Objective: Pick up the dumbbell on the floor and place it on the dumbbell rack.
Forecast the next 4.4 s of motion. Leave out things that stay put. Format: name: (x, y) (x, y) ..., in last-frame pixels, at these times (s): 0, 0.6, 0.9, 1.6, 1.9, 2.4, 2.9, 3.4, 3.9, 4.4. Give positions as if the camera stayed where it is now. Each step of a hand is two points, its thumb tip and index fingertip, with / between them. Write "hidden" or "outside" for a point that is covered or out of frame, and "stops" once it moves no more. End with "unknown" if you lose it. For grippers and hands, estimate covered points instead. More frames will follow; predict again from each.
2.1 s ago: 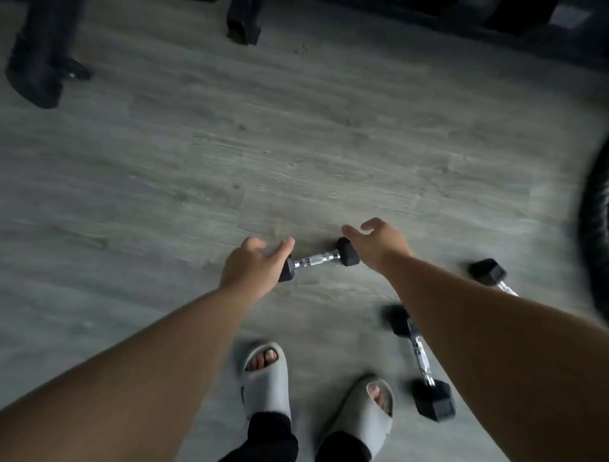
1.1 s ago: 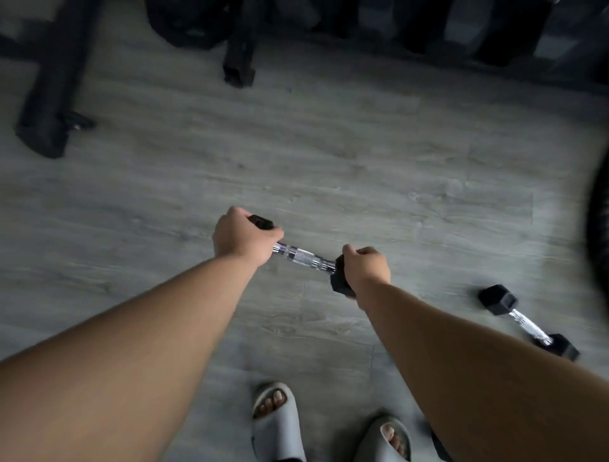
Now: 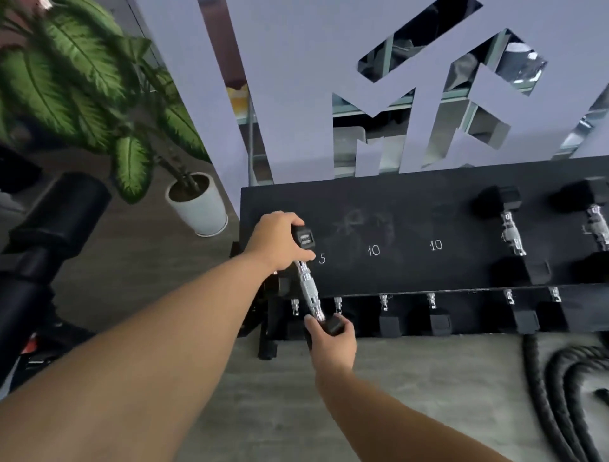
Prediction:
small black hex dumbbell: (309, 286) (315, 232) (322, 243) (317, 257) stops
medium black hex dumbbell: (275, 274) (275, 274) (275, 274) (275, 274) (275, 274) (275, 274) (275, 274) (272, 254) (274, 257) (286, 230)
left hand: (314, 256)/(302, 226) (318, 212)/(318, 194) (324, 223)/(327, 207) (311, 215)/(308, 207) (292, 183)/(283, 176) (260, 171)/(248, 164) (269, 202)/(269, 187) (274, 230)/(281, 210) (269, 236)/(283, 214) (279, 209)/(295, 185)
right hand: (307, 316)/(329, 316) (311, 251)/(320, 255) (317, 261)/(328, 266) (324, 239)/(335, 243) (346, 214)/(346, 226) (344, 199)/(349, 208) (301, 244)/(305, 252) (278, 264)/(289, 279) (275, 270)/(291, 286) (291, 246)/(307, 260)

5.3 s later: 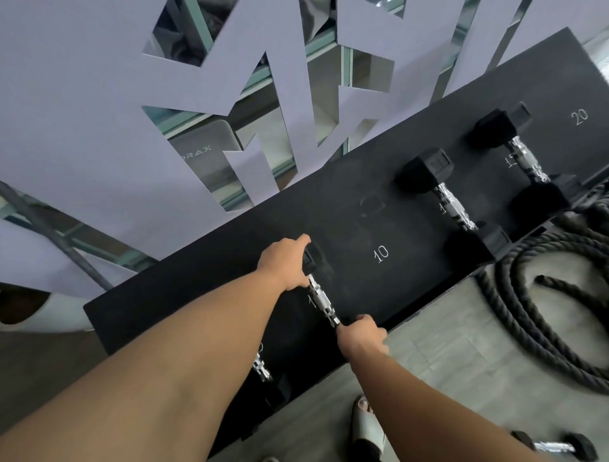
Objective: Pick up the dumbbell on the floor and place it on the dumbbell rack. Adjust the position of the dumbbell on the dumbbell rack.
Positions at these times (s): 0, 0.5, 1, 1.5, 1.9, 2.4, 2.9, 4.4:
left hand: (307, 279)/(306, 239) (303, 282)/(302, 240) (287, 252)/(273, 229) (150, 235)/(132, 201) unknown
right hand: (344, 324)/(360, 317) (341, 335)/(356, 320) (333, 265)/(340, 257) (310, 163)/(318, 154) unknown

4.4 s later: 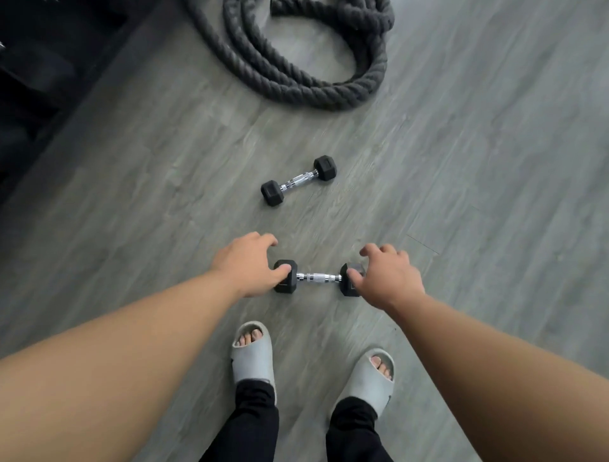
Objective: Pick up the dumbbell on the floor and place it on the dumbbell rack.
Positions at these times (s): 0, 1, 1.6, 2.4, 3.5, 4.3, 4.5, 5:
medium black hex dumbbell: (318, 278) (302, 262) hidden hidden outside outside outside outside
left hand: (292, 264)/(276, 243) (282, 254)/(270, 230) unknown
right hand: (350, 267)/(362, 252) (326, 262)/(337, 258) unknown

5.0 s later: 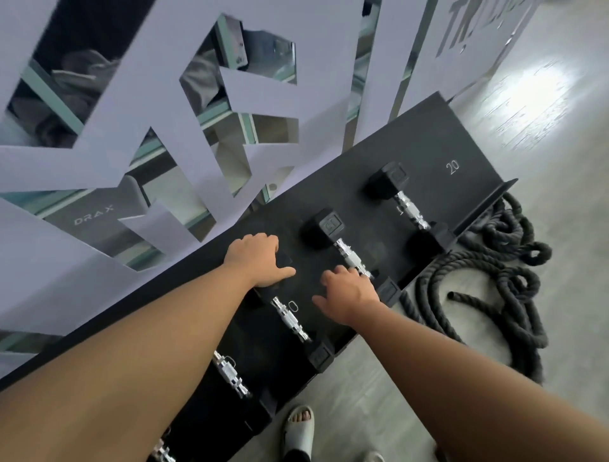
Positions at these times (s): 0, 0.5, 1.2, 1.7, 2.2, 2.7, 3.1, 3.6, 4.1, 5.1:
small black hex dumbbell: (473, 455) (473, 455) (473, 455) (473, 455) (473, 455) (473, 455) (473, 455) (467, 452) (483, 428) outside
left hand: (295, 269)/(274, 249) (391, 314)/(347, 273) outside outside outside outside outside/(449, 447) (458, 454)/(441, 445) (478, 420)/(458, 405) outside
right hand: (313, 295)/(325, 280) (483, 286)/(475, 255) outside outside outside outside outside/(511, 449) (480, 445)/(483, 435) (504, 435)/(508, 435) outside

